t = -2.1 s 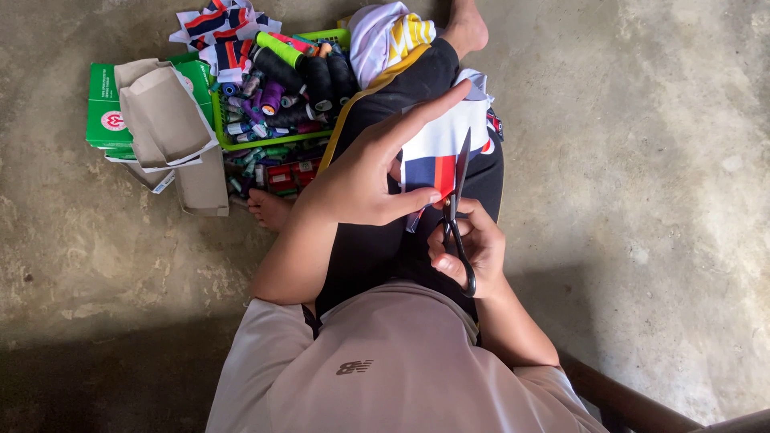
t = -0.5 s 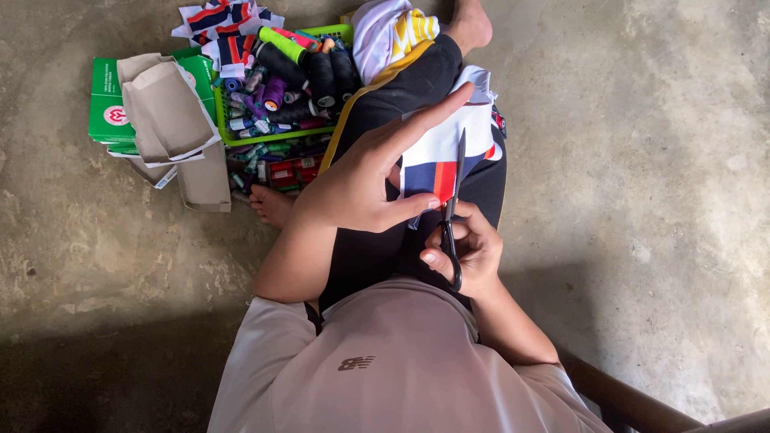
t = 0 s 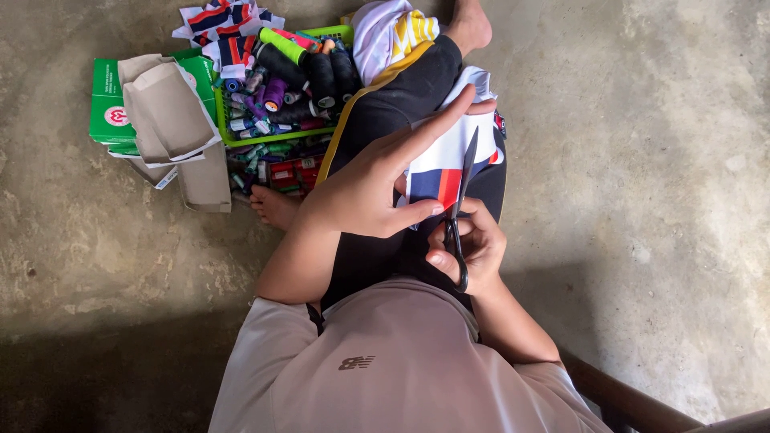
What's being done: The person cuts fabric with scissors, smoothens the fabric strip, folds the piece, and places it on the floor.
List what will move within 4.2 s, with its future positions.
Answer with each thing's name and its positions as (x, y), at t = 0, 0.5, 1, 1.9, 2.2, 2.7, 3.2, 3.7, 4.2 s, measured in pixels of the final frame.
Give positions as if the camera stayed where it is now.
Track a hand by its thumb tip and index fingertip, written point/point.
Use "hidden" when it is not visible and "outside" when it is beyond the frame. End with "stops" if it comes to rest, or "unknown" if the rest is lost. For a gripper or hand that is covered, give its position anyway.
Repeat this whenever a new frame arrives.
black scissors: (456, 210) (454, 211) (465, 178) (471, 214) stops
narrow navy and red striped fabric strip: (437, 172) (437, 175) (402, 159) (413, 198) (436, 254) (429, 204) (407, 240) (414, 218) (377, 207)
wide white fabric strip with navy and red stripes: (486, 142) (486, 148) (443, 190) (443, 190) (435, 193) (419, 186) stops
left hand: (440, 203)/(468, 93) (445, 207)/(467, 100) (410, 120)/(412, 55) (402, 106)/(429, 91) (431, 196)/(443, 181) (417, 260)/(440, 245) (432, 198)/(428, 212) (446, 218)/(453, 226) (345, 169)/(350, 182)
right hand: (430, 255)/(445, 204) (427, 247)/(445, 201) (455, 215)/(479, 183) (409, 297)/(392, 289) (436, 274)/(420, 260) (422, 212)/(416, 178) (392, 265)/(400, 274) (404, 256)/(408, 242) (411, 252)/(410, 249)

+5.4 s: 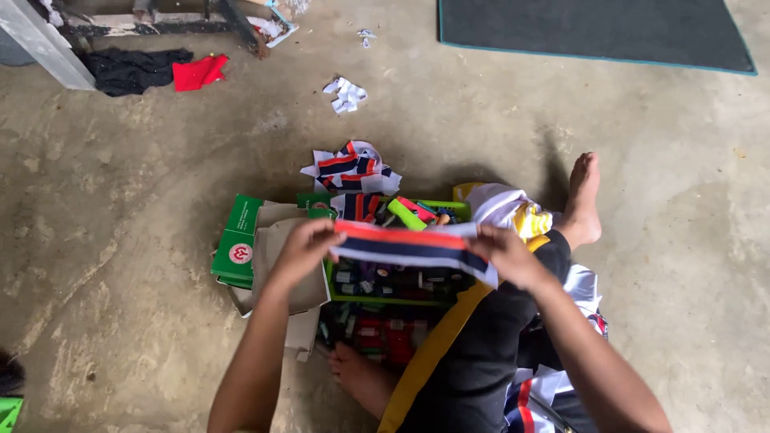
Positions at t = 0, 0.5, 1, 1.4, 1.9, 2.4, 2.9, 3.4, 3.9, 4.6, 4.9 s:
narrow navy and red striped fabric strip: (407, 245) (377, 190) stops
wide white fabric strip with navy and red stripes: (529, 401) (529, 401) (529, 401) (523, 414) (521, 431) (540, 413) (535, 407) (555, 429) (661, 429) (699, 407) (705, 414)
left hand: (342, 238)/(341, 238) (371, 203)/(375, 204) (500, 302)/(495, 283) (544, 417)/(534, 390) (534, 420)/(535, 419) (548, 413)/(547, 383) (469, 344)/(467, 336) (602, 406)/(608, 395) (754, 414)/(761, 401) outside outside
right hand: (470, 245)/(465, 248) (438, 215)/(445, 194) (513, 338)/(518, 316) (549, 422)/(558, 389) outside/(592, 425) outside/(583, 401) outside/(599, 430) outside/(568, 405) outside/(661, 383) outside outside

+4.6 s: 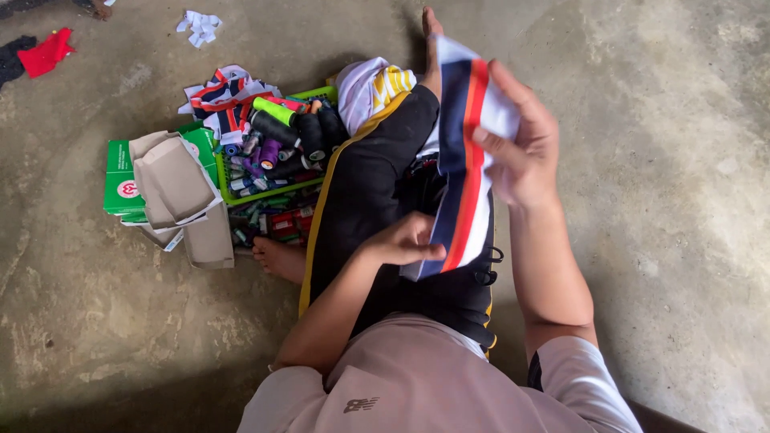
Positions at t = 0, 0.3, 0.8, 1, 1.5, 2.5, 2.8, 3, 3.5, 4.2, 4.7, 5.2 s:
wide white fabric strip with navy and red stripes: (464, 162) (472, 167) (449, 227) (445, 242) (395, 216) (357, 257) (384, 249) (403, 243) (378, 94) (230, 69) stops
bunch of white, navy and red patterned fabric: (430, 147) (430, 147) (430, 147) (430, 147) (430, 147) (430, 147) (430, 147) (430, 147) (430, 147) (430, 147) (430, 147) (463, 51)
left hand: (442, 255)/(456, 246) (449, 318)/(463, 296) (438, 267)/(433, 272) (426, 261)/(440, 242) (345, 209)/(363, 187) (290, 222)/(280, 208) (309, 196)/(313, 189) (328, 186)/(333, 185) (310, 50)/(309, 45) (422, 177)/(406, 141) (445, 126)/(435, 91) (437, 119)/(436, 122)
right hand: (472, 132)/(498, 71) (492, 110)/(510, 55) (477, 169)/(484, 129) (492, 247)/(437, 168) (388, 268)/(377, 269) (341, 279)/(329, 272) (350, 238)/(330, 221) (361, 206)/(351, 188) (385, 50)/(377, 22) (479, 172)/(485, 157) (458, 163)/(456, 157) (440, 109)/(451, 91)

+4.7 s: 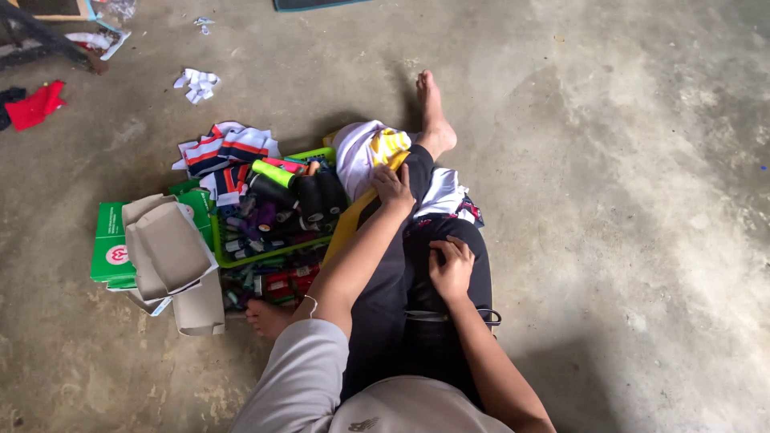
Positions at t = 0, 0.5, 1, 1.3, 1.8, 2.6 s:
bunch of white, navy and red patterned fabric: (446, 197) (425, 176) (378, 200) (373, 280) (362, 318) outside
left hand: (416, 199)/(404, 165) (408, 198)/(407, 199) (415, 215)/(415, 201) (413, 232)/(413, 215) (408, 373)/(406, 351) (362, 305)/(334, 269)
right hand: (433, 252)/(430, 247) (410, 201)/(419, 183) (409, 215)/(415, 213) (407, 219)/(413, 200) (411, 218)/(412, 203) (355, 272)/(370, 293)

